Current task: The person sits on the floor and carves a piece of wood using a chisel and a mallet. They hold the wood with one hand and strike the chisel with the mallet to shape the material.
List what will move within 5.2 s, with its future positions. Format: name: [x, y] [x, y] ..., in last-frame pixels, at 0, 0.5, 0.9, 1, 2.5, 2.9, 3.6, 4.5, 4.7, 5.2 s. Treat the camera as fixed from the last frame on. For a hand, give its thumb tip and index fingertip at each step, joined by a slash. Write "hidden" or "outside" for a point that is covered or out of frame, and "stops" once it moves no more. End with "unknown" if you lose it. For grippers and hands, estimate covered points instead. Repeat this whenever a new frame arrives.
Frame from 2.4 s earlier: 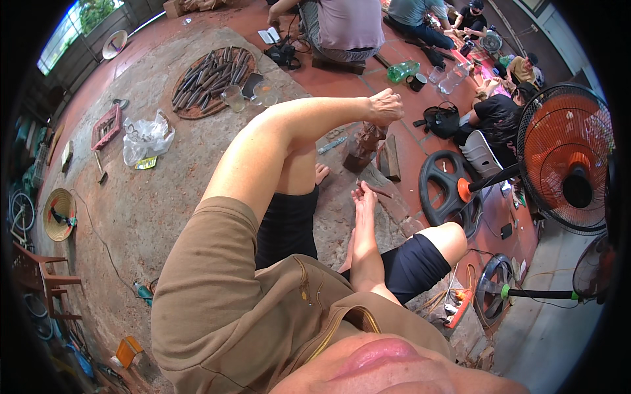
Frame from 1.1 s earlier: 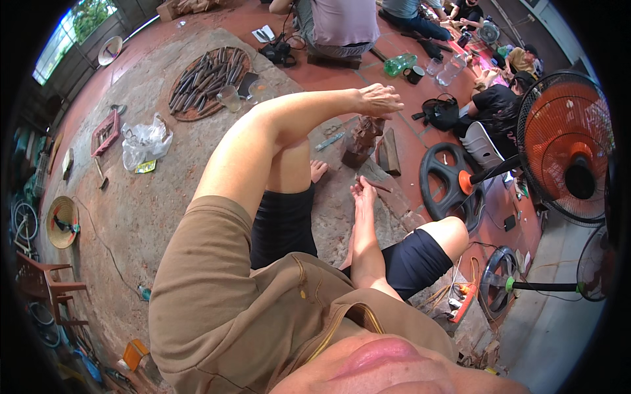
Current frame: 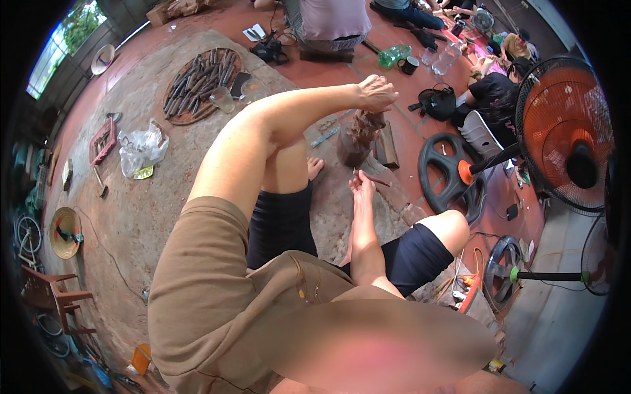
slender reddish-brown carving tool: [373, 178] [377, 173] [398, 156] [399, 149] [390, 142] [393, 142] [401, 145] [403, 136] stops
right hand: [359, 169]/[359, 171] [364, 164]/[364, 164] [386, 142]/[386, 142] [388, 136]/[388, 136] [382, 125]/[385, 125] [383, 126]/[385, 128] [387, 129]/[390, 131] [383, 125]/[385, 126] [386, 123]/[388, 125] [389, 123]/[390, 125]

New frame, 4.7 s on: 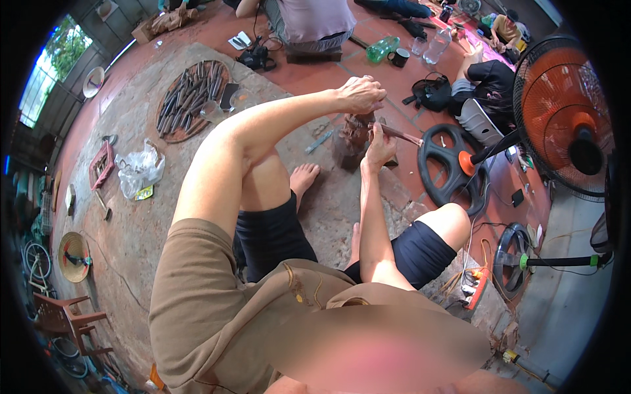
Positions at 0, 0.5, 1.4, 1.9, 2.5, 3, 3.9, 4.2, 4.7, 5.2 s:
slender reddish-brown carving tool: [397, 134] [397, 135] [394, 140] [398, 131] [395, 133] [386, 143] stops

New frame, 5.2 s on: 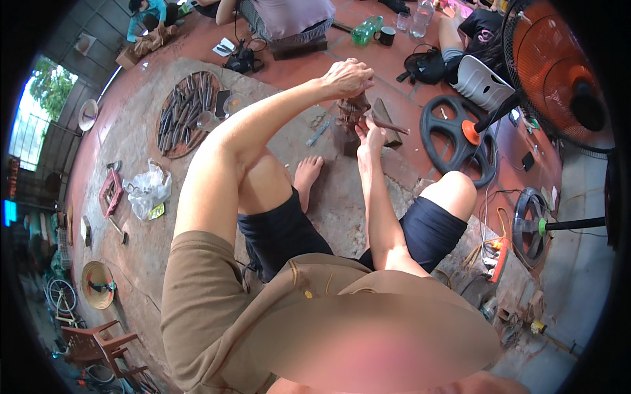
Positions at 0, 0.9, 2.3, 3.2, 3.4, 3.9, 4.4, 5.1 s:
slender reddish-brown carving tool: [386, 125] [419, 72] [432, 74] [430, 73] [430, 73] [452, 78] [439, 73] [432, 73]
left hand: [372, 86]/[367, 78] [370, 103]/[377, 81] [384, 79]/[382, 81] [387, 75]/[386, 80] [384, 76]/[381, 80] [379, 109]/[374, 113] [394, 82]/[389, 80] [389, 76]/[389, 79]
right hand: [369, 116]/[368, 117] [404, 65]/[397, 69] [413, 67]/[411, 69] [411, 68]/[407, 69] [412, 68]/[408, 69] [434, 67]/[434, 70] [412, 69]/[413, 72] [406, 69]/[407, 73]

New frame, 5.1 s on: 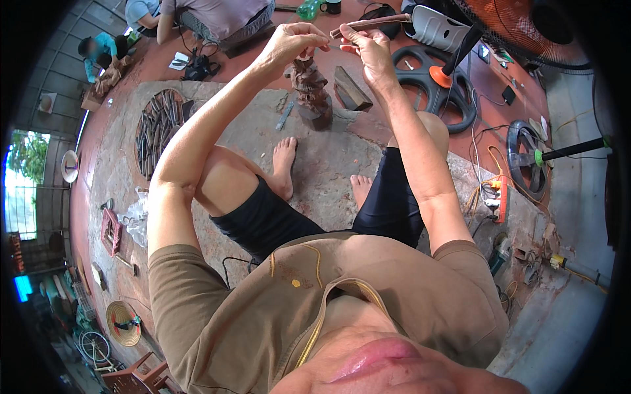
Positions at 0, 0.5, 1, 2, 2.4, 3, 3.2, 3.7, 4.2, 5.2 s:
slender reddish-brown carving tool: [371, 23] [364, 26] [378, 26] [368, 30] [367, 31] [370, 29] [371, 29] [369, 30] [361, 35] [392, 32]
left hand: [325, 37]/[328, 41] [317, 38]/[318, 45] [293, 66]/[290, 72] [325, 44]/[326, 49] [323, 46]/[325, 49] [329, 45]/[328, 49] [324, 48]/[325, 54] [328, 48]/[328, 52] [321, 60]/[319, 61] [317, 116]/[319, 116]
right hand: [343, 26]/[346, 30] [335, 31]/[334, 33] [353, 24]/[352, 29] [342, 32]/[343, 36] [343, 32]/[343, 36] [342, 31]/[343, 33] [343, 31]/[344, 33] [339, 33]/[341, 38] [331, 42]/[332, 45] [368, 29]/[370, 33]

